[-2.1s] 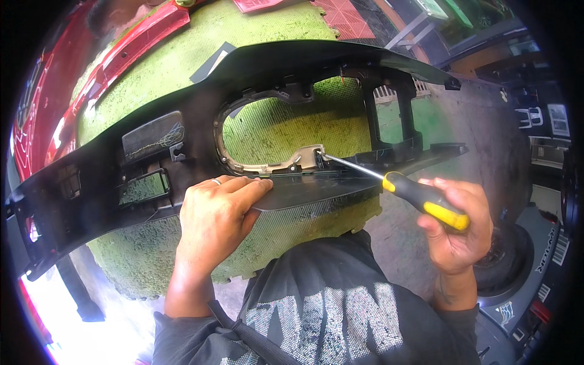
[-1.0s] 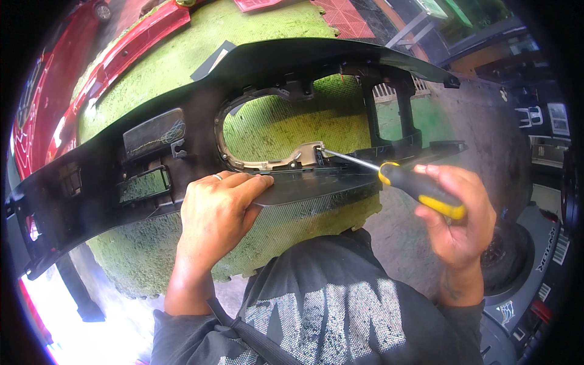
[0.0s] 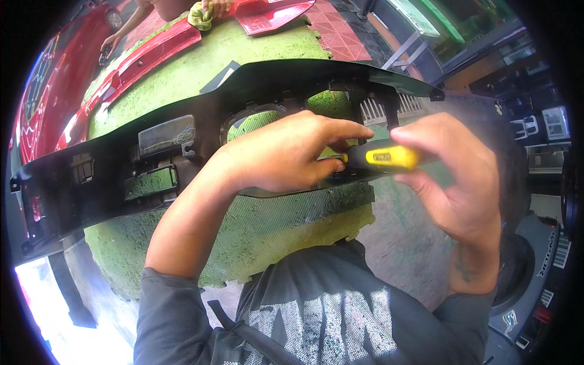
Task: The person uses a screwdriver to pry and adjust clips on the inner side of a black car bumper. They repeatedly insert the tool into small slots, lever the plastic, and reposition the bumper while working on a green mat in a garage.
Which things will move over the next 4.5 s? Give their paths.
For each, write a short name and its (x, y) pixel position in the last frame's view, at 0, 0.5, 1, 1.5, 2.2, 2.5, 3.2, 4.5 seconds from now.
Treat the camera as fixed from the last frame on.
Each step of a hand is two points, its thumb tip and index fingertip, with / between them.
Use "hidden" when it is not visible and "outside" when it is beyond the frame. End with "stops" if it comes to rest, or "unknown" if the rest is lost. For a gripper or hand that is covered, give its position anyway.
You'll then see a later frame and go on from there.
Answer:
black plastic car trim panel: (212, 137) (212, 137) (212, 137) (212, 137) (212, 137) (212, 137) (212, 137) (261, 145)
yellow and black screwdriver: (363, 157) (364, 159) (364, 164) (368, 161) (374, 160) (367, 160) (361, 134) (357, 134)
left hand: (338, 177)/(363, 134) (362, 181)/(389, 128) (357, 178)/(395, 126) (365, 169)/(414, 119) (370, 175)/(404, 127) (361, 171)/(396, 138) (321, 175)/(316, 131) (230, 155)/(213, 134)
right hand: (391, 181)/(401, 136) (392, 187)/(399, 138) (391, 200)/(402, 144) (394, 187)/(407, 143) (389, 186)/(414, 142) (390, 181)/(408, 150) (408, 128)/(394, 91) (368, 114)/(352, 79)

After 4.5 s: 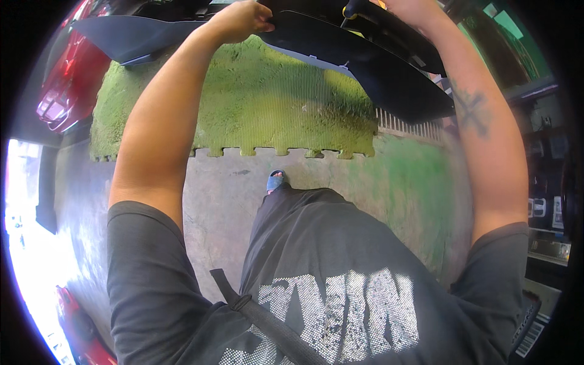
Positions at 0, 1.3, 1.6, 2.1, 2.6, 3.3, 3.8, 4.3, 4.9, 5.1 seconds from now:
black plastic car trim panel: (287, 32) (236, 61) (239, 50) (244, 48) (246, 44) (247, 37) (250, 33) (250, 34) (252, 30) (256, 15)
yellow and black screwdriver: (354, 9) (365, 29) (367, 35) (387, 27) (408, 31) (442, 31) (458, 12) (290, 44) (283, 46) (283, 46)
left hand: (263, 31)/(257, 20) (289, 120)/(290, 112) (291, 84)/(281, 78) (292, 91)/(278, 75) (292, 79)/(282, 71) (282, 63)/(278, 63) (274, 56)/(271, 58) (284, 66)/(274, 59) (281, 47)/(275, 45) (287, 40)/(280, 39)
right hand: outside (372, 23)/outside (379, 32)/outside (417, 0)/outside (446, 5)/(448, 4) (478, 15)/(472, 11) (474, 5)/outside (296, 54)/(287, 42) (352, 25)/(361, 29) (364, 37)/(376, 34)

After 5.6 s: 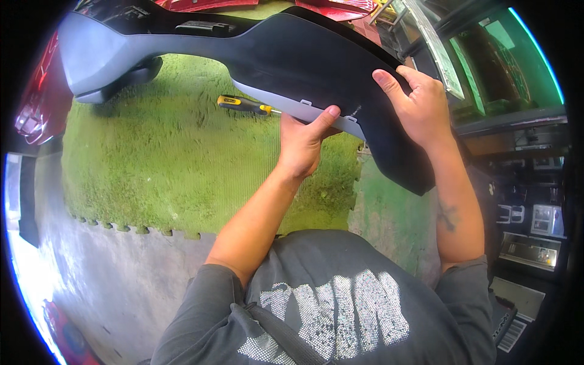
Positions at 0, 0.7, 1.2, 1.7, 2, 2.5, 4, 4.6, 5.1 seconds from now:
black plastic car trim panel: (251, 55) (257, 56) (223, 86) (220, 89) (220, 94) (220, 97) (216, 102) (217, 107) (215, 107)
yellow and black screwdriver: (260, 109) (260, 109) (260, 109) (260, 109) (260, 109) (260, 109) (263, 110) (261, 103) (286, 51)
left hand: (336, 109)/(322, 92) (330, 121)/(314, 104) (257, 132)/(275, 126) (263, 136)/(270, 131) (264, 136)/(270, 133) (265, 132)/(272, 130) (234, 111)/(243, 114) (232, 114)/(245, 109) (227, 110)/(241, 113)
right hand: (375, 71)/(402, 92) (372, 80)/(403, 91) (351, 181)/(375, 173) (358, 178)/(375, 166) (359, 176)/(378, 167) (363, 178)/(378, 166) (274, 109)/(283, 104) (262, 107)/(270, 100) (293, 51)/(292, 21)

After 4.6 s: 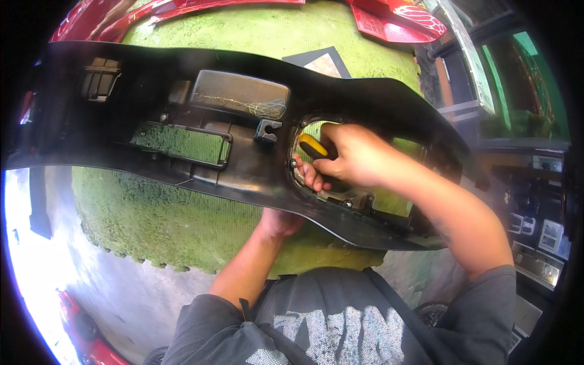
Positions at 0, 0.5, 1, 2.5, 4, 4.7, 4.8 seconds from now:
black plastic car trim panel: (269, 155) (247, 162) (245, 159) (244, 162) (251, 160) (267, 190) (267, 190)
yellow and black screwdriver: (321, 153) (390, 146) (400, 170) (364, 169) (358, 183) (383, 212) (385, 210)
left hand: (288, 167)/(303, 162) (285, 168)/(301, 169) (285, 165)/(303, 165) (289, 162)/(303, 163) (285, 162)/(304, 163) (274, 215)/(268, 225) (272, 215)/(262, 227)
right hand: (323, 160)/(329, 147) (398, 149)/(401, 93) (458, 242)/(497, 110) (418, 174)/(466, 150) (432, 191)/(374, 117) (379, 217)/(383, 178) (380, 217)/(394, 163)

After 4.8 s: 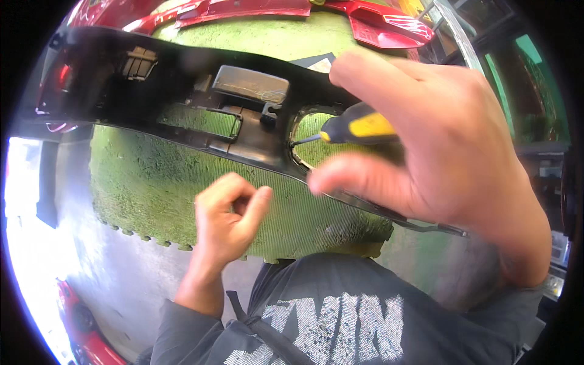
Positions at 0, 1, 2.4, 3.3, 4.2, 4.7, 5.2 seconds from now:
black plastic car trim panel: (269, 135) (303, 86) (308, 89) (314, 95) stops
yellow and black screwdriver: (342, 129) (422, 142) (436, 122) (430, 103) (445, 114) (429, 97) (443, 105)
left hand: (272, 187)/(263, 197) (287, 139)/(284, 133) stops
right hand: (346, 146)/(342, 96) (455, 141)/(446, 141) (460, 124)/(453, 115) (450, 110)/(443, 89) (464, 121)/(458, 99) (444, 77)/(460, 82) (465, 116)/(449, 90)

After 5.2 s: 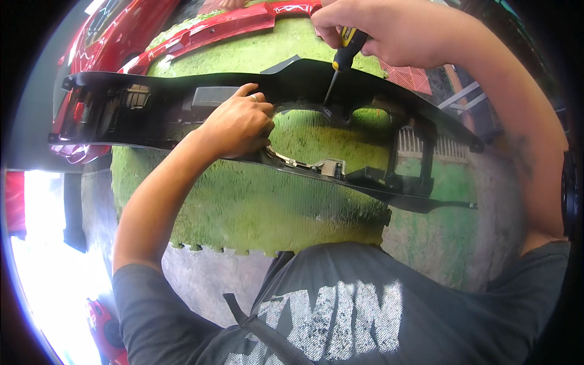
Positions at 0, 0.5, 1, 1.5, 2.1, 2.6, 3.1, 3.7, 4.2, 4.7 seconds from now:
black plastic car trim panel: (272, 94) (271, 101) (262, 104) (266, 98) (269, 99) stops
yellow and black screwdriver: (342, 59) (343, 56) (336, 52) (331, 58) (326, 57) (333, 58) (333, 60) (341, 61) (347, 62) (349, 64)
right hand: (371, 59)/(344, 44) (336, 54)/(355, 39) (347, 60)/(343, 37) (350, 57)/(311, 27) (345, 49)/(317, 31) (353, 48)/(320, 25) (357, 52)/(324, 33) (355, 49)/(339, 27) (358, 41)/(336, 17) (361, 42)/(339, 23)

